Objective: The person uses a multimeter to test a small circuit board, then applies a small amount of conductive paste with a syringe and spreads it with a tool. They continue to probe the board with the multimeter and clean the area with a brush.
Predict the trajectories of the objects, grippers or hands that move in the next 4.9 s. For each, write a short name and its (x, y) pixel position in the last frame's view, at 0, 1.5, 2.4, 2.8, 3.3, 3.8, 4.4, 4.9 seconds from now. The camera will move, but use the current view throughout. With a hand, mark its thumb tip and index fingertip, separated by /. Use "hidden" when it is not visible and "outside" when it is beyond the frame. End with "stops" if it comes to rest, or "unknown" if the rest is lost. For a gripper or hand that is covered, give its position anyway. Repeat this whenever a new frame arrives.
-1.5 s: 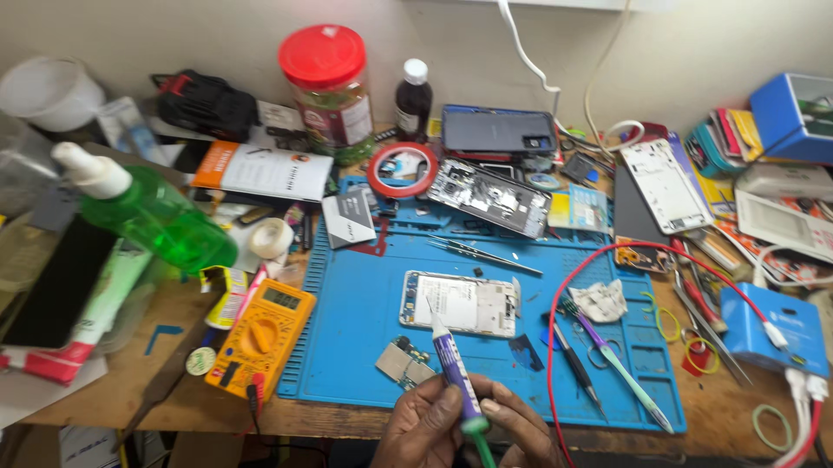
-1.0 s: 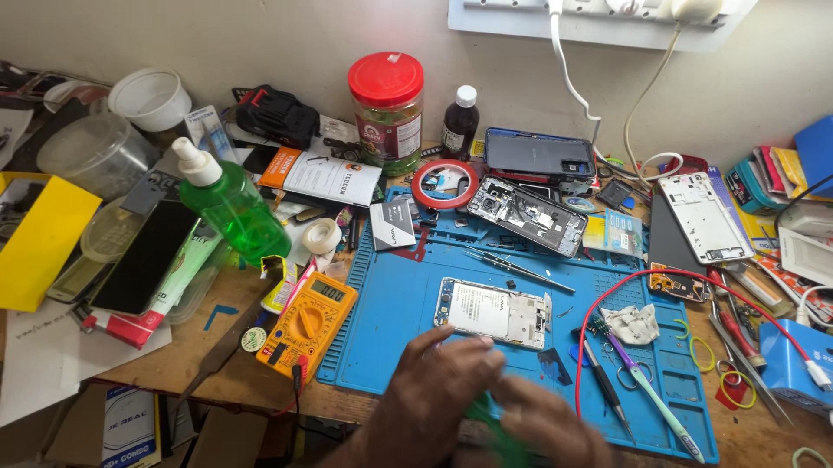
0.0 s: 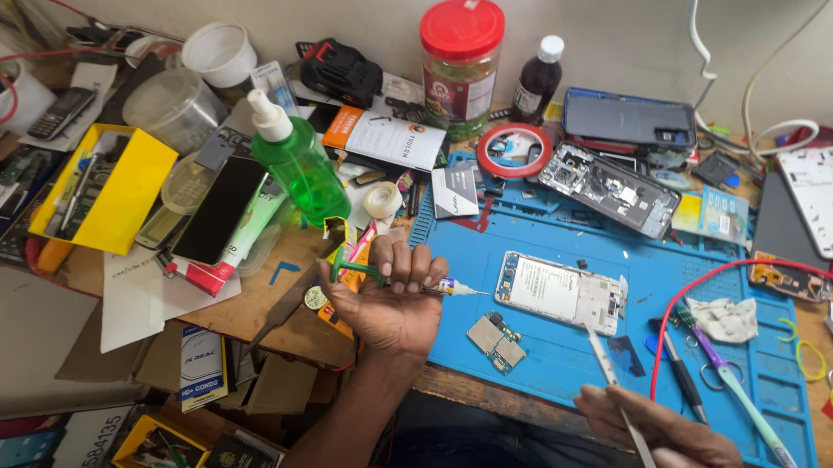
paste syringe with green plunger: (406, 279) (426, 287) (426, 288) (466, 272) (463, 257) stops
silver metal tweezers: (620, 403) (595, 382) (603, 382) (652, 399) (626, 417) (605, 399) (597, 396) (597, 396)
left hand: (314, 257)/(381, 278) (337, 262)/(402, 287) (335, 260)/(403, 286) (478, 287)/(482, 261) (463, 283)/(490, 280) (493, 345)/(512, 310) stops
right hand: (664, 452)/(625, 401) (554, 360)/(560, 350) (564, 358)/(574, 347) (622, 379)/(632, 370) (604, 399)/(603, 388) (572, 382)/(575, 367) (566, 381)/(569, 370) (565, 380)/(568, 368)

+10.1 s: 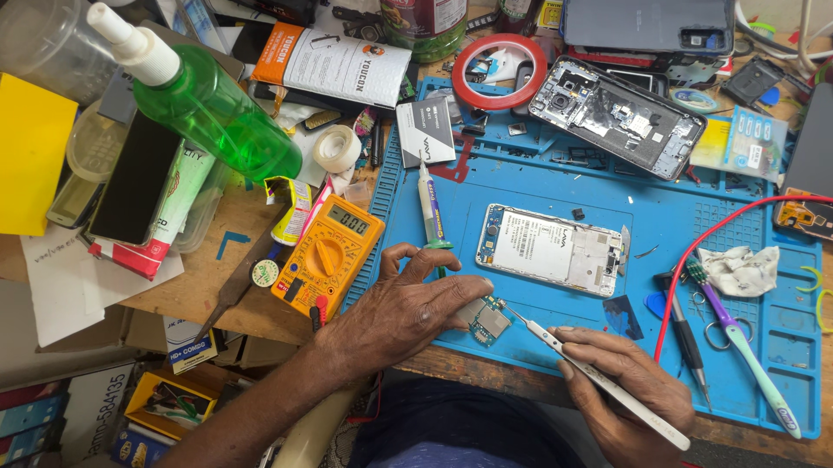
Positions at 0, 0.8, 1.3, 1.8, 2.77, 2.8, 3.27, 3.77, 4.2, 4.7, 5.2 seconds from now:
silver metal tweezers: (600, 378) (590, 378) (594, 378) (594, 377) (625, 189) (625, 190) (615, 191) stops
left hand: (464, 329)/(488, 286) (464, 329)/(488, 285) (464, 329)/(488, 285) (464, 329)/(488, 283) (490, 347)/(506, 297) (491, 347)/(505, 298) (494, 344)/(507, 293) (518, 369)/(525, 319) unknown
right hand: (564, 363)/(568, 344) (554, 360)/(559, 341) (561, 360)/(565, 343) (562, 362)/(566, 342) (638, 220)/(648, 201) (629, 216)/(638, 200) (644, 298)/(650, 258) (619, 385)/(644, 355) (672, 436)/(705, 401) outside outside

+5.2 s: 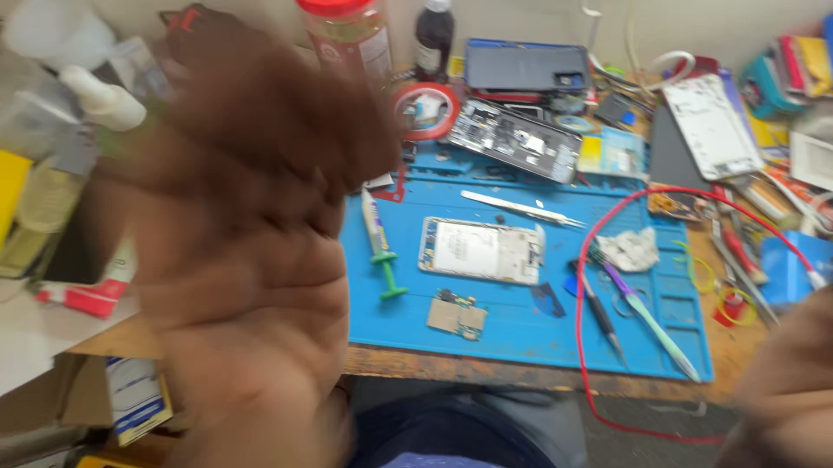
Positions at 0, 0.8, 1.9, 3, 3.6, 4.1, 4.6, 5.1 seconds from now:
left hand: (459, 235)/(427, 118) (404, 307)/(394, 288) (415, 337)/(428, 283) (422, 322)/(426, 281) (422, 321)/(423, 279) (420, 319)/(419, 276) (420, 323)/(416, 279) (442, 348)/(418, 290)
right hand: (713, 326)/(754, 278) (486, 348)/(497, 308) (809, 162)/outside (519, 330)/(529, 300) (478, 329)/(486, 304) (476, 327)/(482, 307) (474, 330)/(482, 308) (458, 329)/(466, 294)

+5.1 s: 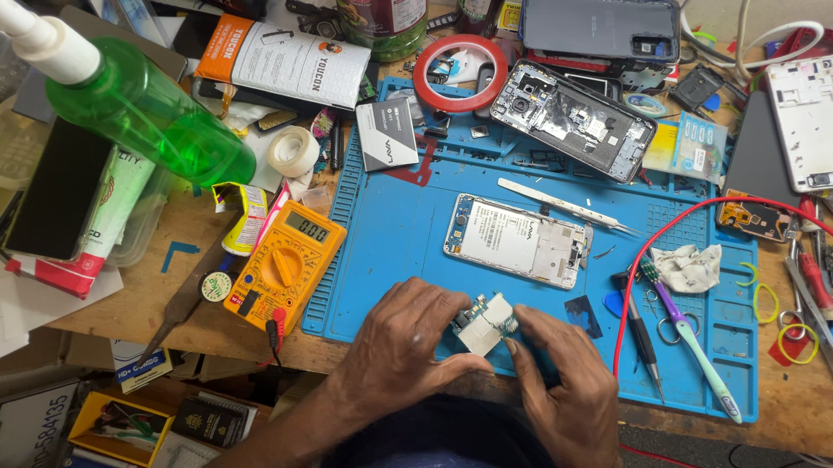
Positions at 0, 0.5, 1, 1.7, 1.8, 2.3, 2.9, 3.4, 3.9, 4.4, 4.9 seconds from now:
left hand: (489, 374)/(466, 301) (459, 343)/(455, 274) (464, 344)/(463, 273) (473, 359)/(470, 293) (476, 361)/(475, 297) (473, 351)/(475, 294) (466, 342)/(472, 294) (463, 340)/(467, 292) (457, 341)/(461, 289) (458, 341)/(462, 296) (460, 342)/(461, 297)
right hand: (507, 346)/(521, 308) (492, 366)/(521, 298) (494, 355)/(515, 300) (486, 361)/(531, 298) (489, 361)/(532, 299) (531, 346)/(547, 309) (534, 347)/(549, 311) (531, 348)/(545, 313) (530, 347)/(547, 314) (533, 348)/(551, 320) (537, 349)/(550, 321)

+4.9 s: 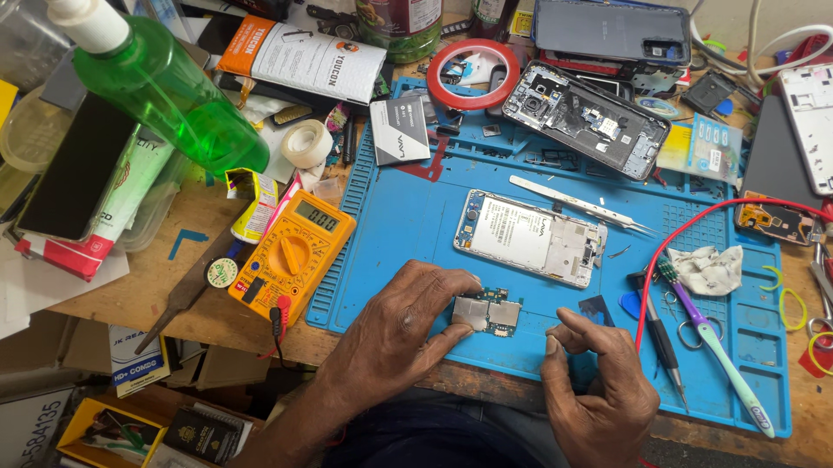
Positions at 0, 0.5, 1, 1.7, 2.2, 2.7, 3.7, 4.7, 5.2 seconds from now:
small circuit board: (485, 312) (485, 314) (482, 314) (482, 312) (481, 311) (472, 307) (467, 307) (487, 330) (486, 330)
left hand: (469, 333)/(471, 282) (466, 334)/(470, 279) (466, 334)/(467, 281) (462, 334)/(466, 277) (462, 334)/(466, 282) (461, 328)/(465, 293) (460, 344)/(462, 296) (467, 374)/(472, 352) (470, 374)/(469, 355)
right hand: (551, 344)/(566, 313) (521, 345)/(539, 294) (522, 344)/(538, 295) (523, 343)/(539, 296) (524, 344)/(537, 298) (519, 346)/(537, 298) (519, 347)/(538, 300) (528, 340)/(542, 296) (527, 342)/(540, 299)

